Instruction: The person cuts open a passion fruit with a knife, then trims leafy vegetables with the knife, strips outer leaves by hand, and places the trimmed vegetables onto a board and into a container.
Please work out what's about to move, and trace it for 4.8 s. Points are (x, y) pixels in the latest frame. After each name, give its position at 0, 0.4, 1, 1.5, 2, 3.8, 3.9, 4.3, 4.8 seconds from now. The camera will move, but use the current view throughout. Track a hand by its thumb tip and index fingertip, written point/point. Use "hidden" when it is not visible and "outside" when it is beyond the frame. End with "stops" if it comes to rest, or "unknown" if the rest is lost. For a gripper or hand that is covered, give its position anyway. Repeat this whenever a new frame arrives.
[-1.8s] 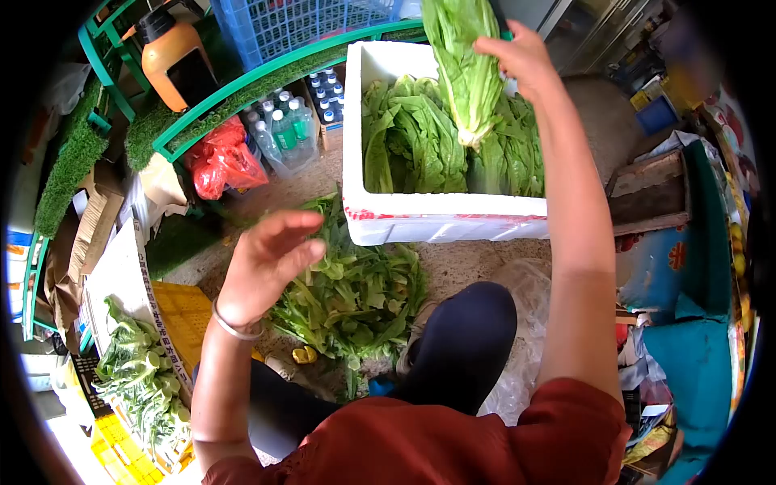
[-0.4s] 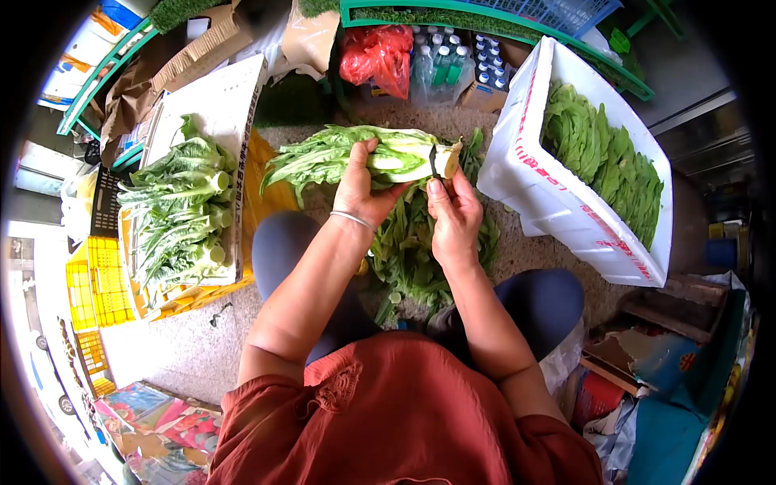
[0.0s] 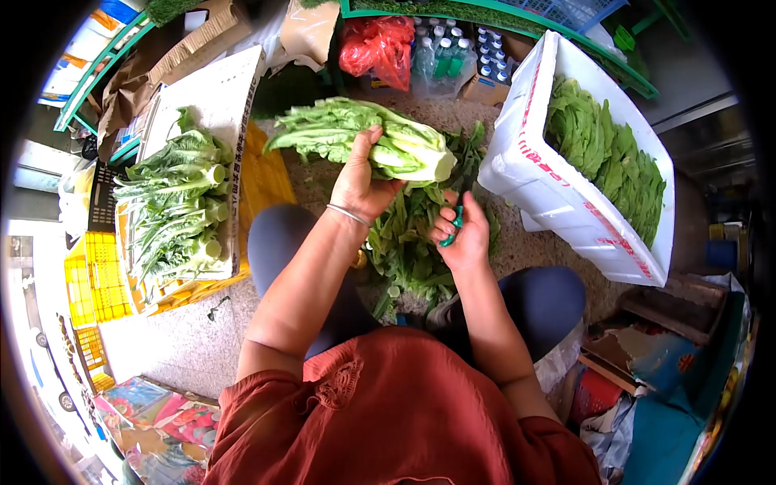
small knife with green handle: (456, 218) (452, 184) (454, 224) (465, 190) (444, 181) (435, 166) (454, 169) (624, 154) hidden
head of long-leaf lettuce: (364, 139) (353, 119) (349, 140) (341, 106) (345, 131) (178, 107) (164, 139) (188, 154) (183, 145)
left hand: (376, 128)/(388, 128) (409, 148)/(401, 132) (397, 156)/(390, 144) (390, 160)/(395, 138) (366, 139)/(396, 134) (192, 131)/(188, 117) (168, 127)/(169, 136) (165, 156)/(159, 164) (179, 107)/(166, 98)
right hand: (464, 192)/(450, 184) (443, 187)/(457, 174) (459, 197)/(454, 199) (458, 171)/(448, 159) (431, 183)/(442, 166) (410, 160)/(400, 163) (438, 166)/(428, 168) (606, 142)/(615, 145) (613, 142)/(629, 145)

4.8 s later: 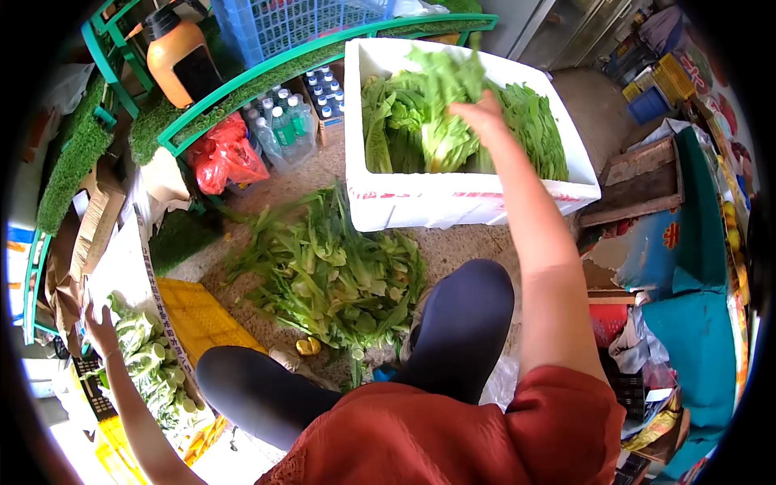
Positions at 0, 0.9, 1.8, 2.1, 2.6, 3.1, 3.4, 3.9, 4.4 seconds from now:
small knife with green handle: hidden hidden (303, 284) (317, 292) (338, 303) (316, 304) (328, 258) (305, 264) (331, 275)
head of long-leaf lettuce: (446, 112) (254, 275) (261, 274) (244, 283) (249, 278) (226, 271) (241, 253) (227, 274) (226, 278)
left hand: (104, 306)/(91, 302) (234, 272)/(253, 255) (231, 283)/(252, 263) (226, 280)/(239, 270) (233, 278)/(232, 280) (231, 281)/(233, 269) (231, 277)/(254, 264) (261, 278)/(257, 263) (251, 278)/(253, 266)
right hand: (453, 110)/(475, 97) (317, 236)/(319, 236) (305, 285)/(298, 265) (311, 283)/(317, 274) (326, 272)/(324, 273) (307, 278)/(293, 286) (313, 259)/(310, 254) (303, 271)/(303, 253) (322, 248)/(319, 251)

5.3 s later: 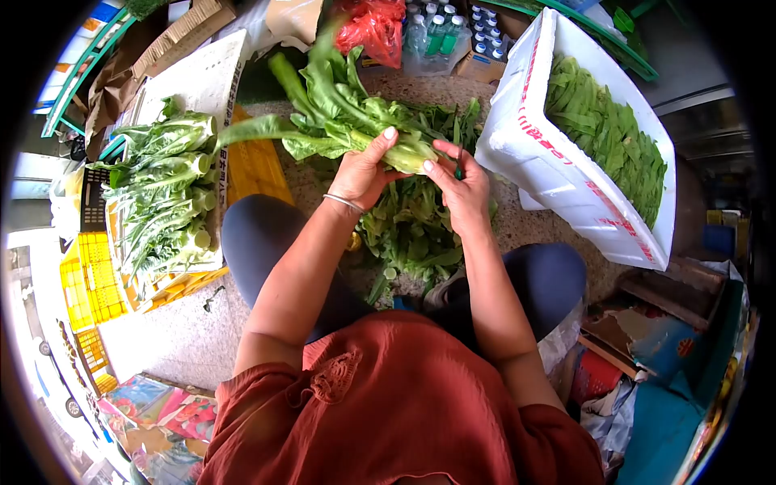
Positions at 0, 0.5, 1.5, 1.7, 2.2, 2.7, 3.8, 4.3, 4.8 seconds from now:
small knife with green handle: (458, 167) (444, 160) (464, 181) (449, 213) (427, 196) hidden hidden (647, 132) (477, 180)
head of long-leaf lettuce: (346, 119) (349, 115) (354, 132) (344, 132) (334, 132) (166, 143) (143, 190) stops
head of long-leaf lettuce: hidden hidden hidden hidden hidden hidden (623, 148) (613, 110) (365, 130)
left hand: (388, 130)/(402, 130) (372, 122)/(398, 124) (363, 122)/(385, 128) (351, 119)/(374, 121) (354, 125)/(371, 126) (214, 147)/(180, 123) (146, 178)/(153, 165) (503, 110)/(499, 102) (355, 115)/(375, 110)
right hand: (430, 161)/(434, 150) (431, 162)/(438, 160) (463, 163)/(458, 167) (455, 171)/(449, 183) (427, 168)/(425, 175) (425, 185)/(419, 183) (609, 164)/(620, 164) (637, 119)/(621, 112) (484, 145)/(458, 143)

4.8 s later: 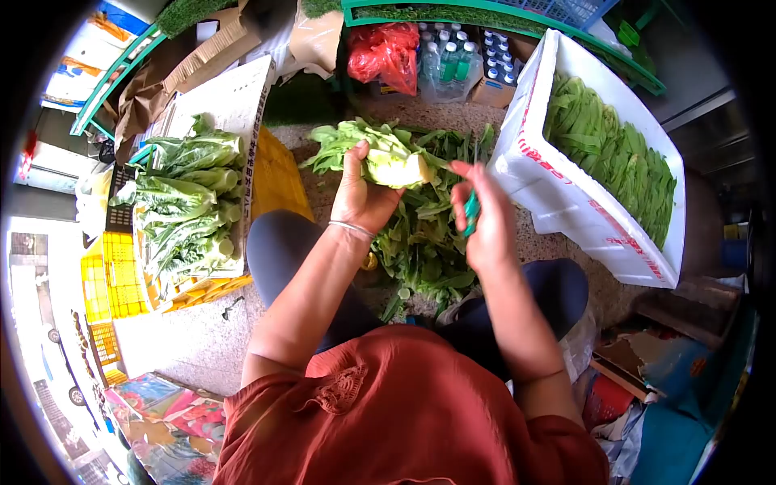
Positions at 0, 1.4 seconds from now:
small knife with green handle: (472, 200) (466, 216)
left hand: (364, 142)/(383, 137) (381, 187)/(390, 151)
right hand: (476, 167)/(456, 166) (480, 188)/(437, 195)

